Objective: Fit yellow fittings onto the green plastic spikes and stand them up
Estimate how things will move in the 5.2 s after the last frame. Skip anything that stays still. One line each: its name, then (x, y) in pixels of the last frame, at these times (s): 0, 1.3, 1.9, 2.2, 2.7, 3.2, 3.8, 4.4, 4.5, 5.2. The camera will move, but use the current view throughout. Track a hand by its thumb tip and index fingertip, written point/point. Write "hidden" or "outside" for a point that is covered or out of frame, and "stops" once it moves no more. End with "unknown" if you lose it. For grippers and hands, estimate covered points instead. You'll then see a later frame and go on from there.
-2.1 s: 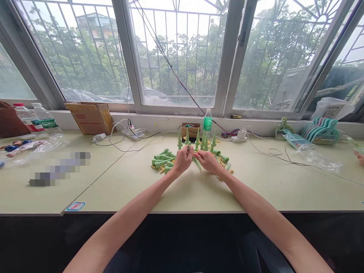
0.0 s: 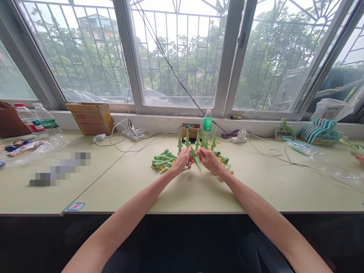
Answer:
left hand: (193, 148)/(191, 154) (199, 155)/(195, 149) (199, 155)/(194, 148) (198, 154)/(194, 148) (198, 153)/(193, 147) (190, 144)/(192, 150) (194, 147)/(194, 151) (199, 154)/(195, 144) (199, 155)/(195, 144) (193, 145)/(192, 153)

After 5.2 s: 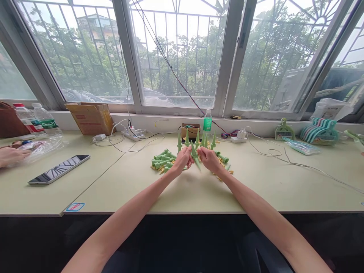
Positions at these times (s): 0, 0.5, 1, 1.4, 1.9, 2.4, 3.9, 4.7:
left hand: (192, 145)/(192, 153) (198, 149)/(194, 150) (199, 155)/(195, 147) (198, 153)/(194, 146) (198, 152)/(192, 147) (190, 144)/(191, 150) (200, 155)/(195, 144) (199, 156)/(198, 150)

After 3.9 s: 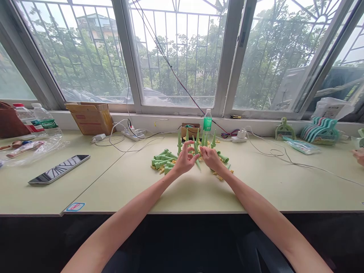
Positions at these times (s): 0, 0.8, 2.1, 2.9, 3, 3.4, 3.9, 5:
left hand: (200, 155)/(195, 144) (199, 155)/(198, 150) (200, 154)/(196, 148) (191, 144)/(193, 150) (192, 144)/(194, 150) (194, 146)/(193, 150) (199, 153)/(197, 146) (198, 156)/(199, 152)

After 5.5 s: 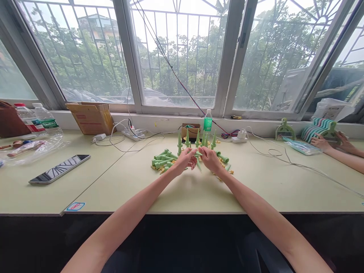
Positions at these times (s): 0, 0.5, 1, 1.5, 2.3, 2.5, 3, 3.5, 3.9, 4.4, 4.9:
left hand: (198, 148)/(196, 152) (202, 156)/(198, 151) (201, 156)/(198, 151) (200, 154)/(196, 150) (192, 145)/(193, 152) (191, 144)/(195, 160) (195, 146)/(199, 158) (200, 153)/(199, 156) (201, 156)/(201, 151) (198, 157)/(199, 153) (198, 152)/(195, 150)

